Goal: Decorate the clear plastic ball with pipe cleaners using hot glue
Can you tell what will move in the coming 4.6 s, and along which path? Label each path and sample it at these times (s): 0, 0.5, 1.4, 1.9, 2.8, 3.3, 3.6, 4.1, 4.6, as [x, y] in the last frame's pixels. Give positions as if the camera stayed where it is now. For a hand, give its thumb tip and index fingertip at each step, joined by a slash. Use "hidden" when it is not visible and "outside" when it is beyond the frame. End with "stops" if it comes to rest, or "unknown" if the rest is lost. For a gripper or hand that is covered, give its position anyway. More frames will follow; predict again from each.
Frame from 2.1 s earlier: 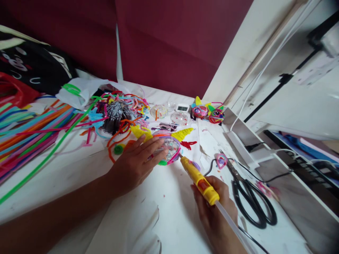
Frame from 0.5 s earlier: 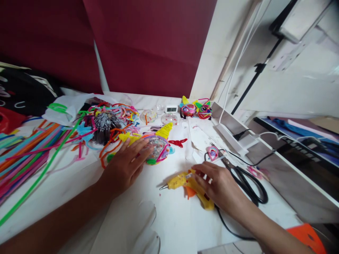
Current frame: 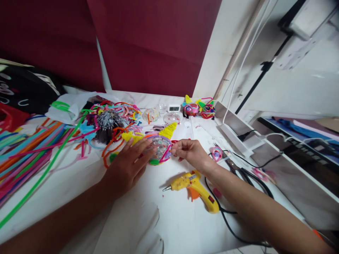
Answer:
left hand: [144, 163]/[157, 150] [145, 163]/[157, 150] [146, 163]/[159, 151] [146, 162]/[159, 151] [147, 164]/[161, 155] [154, 164]/[162, 155] [156, 164]/[162, 154] [158, 165]/[165, 153] [159, 165]/[166, 157]

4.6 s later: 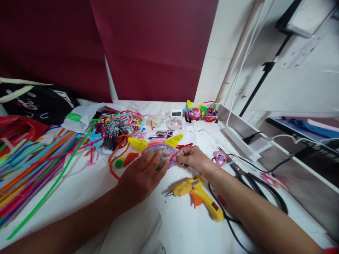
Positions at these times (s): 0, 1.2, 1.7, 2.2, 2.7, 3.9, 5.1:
right hand: [173, 161]/[177, 161] [170, 161]/[178, 163] [172, 161]/[178, 162] [173, 160]/[179, 162] [187, 162]/[191, 165] [171, 164]/[175, 167] [168, 166]/[175, 167]

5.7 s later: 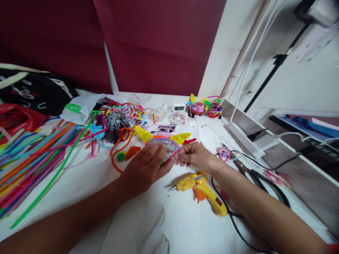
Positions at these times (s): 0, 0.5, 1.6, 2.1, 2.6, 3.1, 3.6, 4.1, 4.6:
right hand: [175, 159]/[179, 162] [176, 158]/[182, 158] [170, 158]/[176, 150] [170, 159]/[174, 149] [172, 159]/[175, 150] [173, 159]/[175, 149] [174, 159]/[179, 149] [176, 159]/[183, 149] [178, 166]/[179, 145]

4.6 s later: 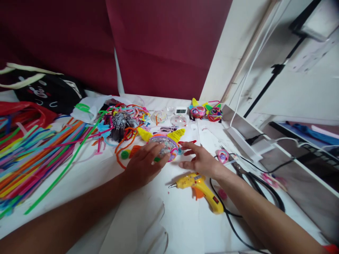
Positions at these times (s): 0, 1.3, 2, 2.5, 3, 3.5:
left hand: [161, 161]/[169, 156] [163, 171]/[171, 169] [153, 151]/[148, 137] [160, 167]/[159, 141] [163, 168]/[158, 143] [162, 168]/[156, 141]
right hand: [178, 165]/[180, 145] [179, 169]/[169, 156] [182, 168]/[171, 156] [182, 171]/[172, 156] [183, 170]/[173, 156] [182, 175]/[174, 161]

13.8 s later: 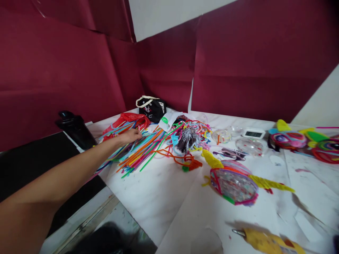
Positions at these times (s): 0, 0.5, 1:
light blue pipe cleaner: hidden [144, 108] [219, 196]
left hand: [145, 136]/[144, 133] [128, 117]/[127, 114] [178, 189]/[178, 188]

